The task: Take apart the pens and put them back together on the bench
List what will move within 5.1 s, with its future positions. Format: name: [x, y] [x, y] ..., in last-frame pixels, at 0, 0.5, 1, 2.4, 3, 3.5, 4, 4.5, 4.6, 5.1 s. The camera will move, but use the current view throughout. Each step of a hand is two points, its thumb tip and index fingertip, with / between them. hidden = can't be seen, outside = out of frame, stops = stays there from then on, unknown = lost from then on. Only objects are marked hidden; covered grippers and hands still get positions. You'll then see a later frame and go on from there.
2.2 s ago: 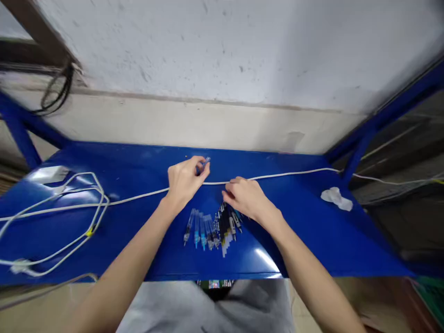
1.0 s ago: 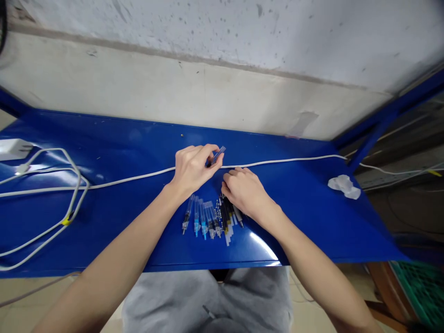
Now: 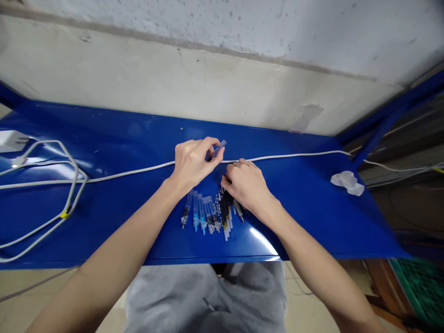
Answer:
black ink refill: hidden hidden hidden [246, 165] [242, 161] [241, 146] [241, 146] [244, 145] [245, 146] [240, 145]
left hand: [221, 147]/[219, 147] [221, 148]/[219, 147] [222, 147]/[219, 147] [225, 150]/[223, 148] [224, 150]/[224, 146] [220, 148]/[228, 150] stops
right hand: [226, 175]/[229, 179] [226, 175]/[231, 180] [228, 174]/[231, 180] [246, 148]/[248, 152] [251, 138]/[253, 147] [258, 134]/[260, 141] [257, 132]/[260, 141] [264, 132]/[264, 141] [264, 132]/[264, 141] [257, 132]/[257, 140]

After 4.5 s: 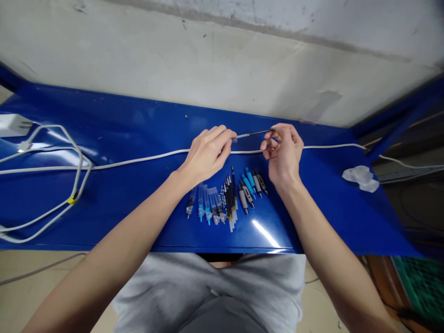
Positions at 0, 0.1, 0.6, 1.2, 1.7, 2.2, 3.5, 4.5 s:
black ink refill: [253, 134] [254, 135] [249, 134] [236, 137] [237, 135] [234, 136] [233, 134] [228, 132]
left hand: [229, 140]/[236, 141] [232, 141]/[236, 141] [235, 141]/[234, 140] [230, 139]/[233, 137] [228, 139]/[234, 138] [223, 140]/[233, 138] [224, 138]/[232, 135] [222, 135]/[226, 139]
right hand: [276, 120]/[275, 131] [276, 120]/[276, 131] [269, 120]/[268, 130] [246, 133]/[243, 136] [227, 158]/[234, 165] [221, 189]/[220, 192] [224, 177]/[220, 185] [235, 155]/[228, 162]

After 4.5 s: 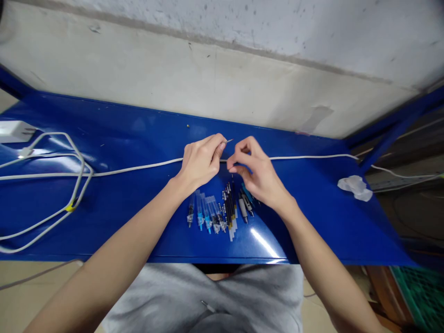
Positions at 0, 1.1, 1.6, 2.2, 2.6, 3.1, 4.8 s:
small pen spring: [230, 169] [239, 150] [238, 151] [237, 152] [238, 151] hidden hidden
left hand: [223, 144]/[226, 148] [220, 155]/[238, 150] [219, 157]/[234, 156] [222, 155]/[234, 156] [224, 155]/[236, 154] [235, 157]/[240, 153] [234, 157]/[238, 157]
right hand: [235, 164]/[228, 171] [239, 148]/[242, 146] [241, 148]/[240, 149] [241, 149]/[239, 152] [242, 148]/[240, 151] [237, 152]/[242, 159] unknown

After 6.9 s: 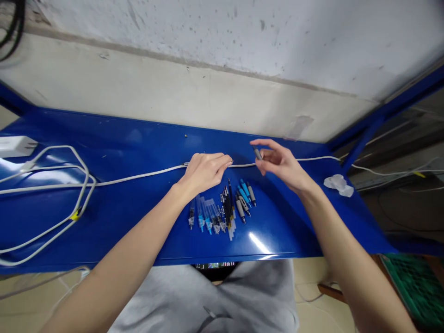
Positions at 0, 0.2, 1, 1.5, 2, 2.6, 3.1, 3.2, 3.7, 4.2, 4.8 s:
clear pen barrel with black clicker: hidden hidden [230, 159] [230, 158] [228, 159] [230, 157] [230, 159] [230, 158] [222, 165] [214, 160] [232, 154]
grey pen grip with tip: [259, 155] [244, 150] [249, 157] [248, 156] [247, 156] [249, 155] [248, 157] [247, 157] [239, 166] [246, 167] [245, 158]
left hand: [228, 162]/[229, 165] [225, 161]/[227, 164] [226, 161]/[228, 166] [227, 160]/[227, 164] [227, 160]/[228, 163] [228, 160]/[230, 161] [230, 160]/[230, 160] [229, 160]/[230, 160] [220, 164]/[236, 145] [238, 170]/[250, 147] [229, 156]/[239, 133]
right hand: [255, 162]/[250, 144] [241, 144]/[235, 142] [239, 153]/[236, 157] [236, 157]/[236, 155] [237, 156]/[237, 156] [241, 153]/[239, 155] [239, 155]/[238, 156] [238, 156]/[237, 155] [227, 167]/[225, 164] [235, 158]/[237, 171] [243, 150]/[242, 161]

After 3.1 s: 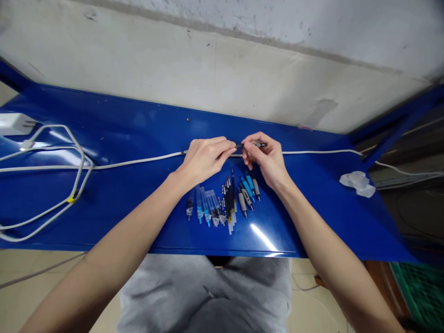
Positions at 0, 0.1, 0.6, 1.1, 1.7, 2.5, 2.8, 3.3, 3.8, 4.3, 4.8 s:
clear pen barrel with black clicker: [234, 147] [234, 146] [224, 153] [215, 147] [238, 141] [230, 144] [237, 135] [234, 139] [231, 140] [225, 150] [227, 161]
grey pen grip with tip: [255, 145] [254, 145] [244, 155] [252, 157] [251, 146] [255, 145] [263, 139] [261, 145] [256, 145] [245, 156] [241, 162]
left hand: [234, 148]/[235, 149] [233, 148]/[234, 149] [224, 153]/[243, 131] [243, 160]/[259, 133] [233, 143]/[247, 116] [230, 142]/[230, 141] [231, 139]/[228, 131] [230, 138]/[226, 139] [233, 144]/[228, 145] [226, 156]/[225, 151] [221, 166]/[218, 164]
right hand: [245, 143]/[243, 144] [244, 144]/[243, 143] [230, 156]/[229, 153] [240, 146]/[242, 161] [250, 137]/[248, 150] [244, 141]/[244, 144] [253, 137]/[253, 137] [258, 132]/[254, 154] [245, 141]/[245, 147] [237, 153]/[240, 159] [234, 163]/[235, 161]

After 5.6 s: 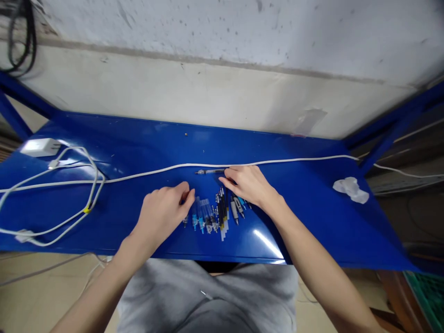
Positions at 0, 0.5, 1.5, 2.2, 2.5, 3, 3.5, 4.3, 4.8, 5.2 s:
clear pen barrel with black clicker: [185, 218] [188, 213] [218, 148] hidden hidden hidden hidden hidden hidden [229, 170]
black ink refill: hidden hidden hidden hidden hidden hidden hidden [238, 178] [260, 162] [251, 155]
left hand: [192, 191]/[182, 203] [192, 191]/[184, 201] [226, 148]/[227, 143] [226, 157]/[231, 151] [227, 159]/[231, 153] [227, 157]/[229, 151] [229, 158]/[231, 153] [229, 157]/[230, 153] [228, 159]/[234, 160] [235, 170]/[237, 170]
right hand: [221, 177]/[230, 183] [226, 178]/[233, 183] [221, 179]/[227, 181] [223, 178]/[226, 182] [223, 176]/[227, 179] [223, 176]/[226, 178] [225, 174]/[226, 176] [241, 153]/[244, 166] [262, 135]/[257, 149] [263, 137]/[259, 150]

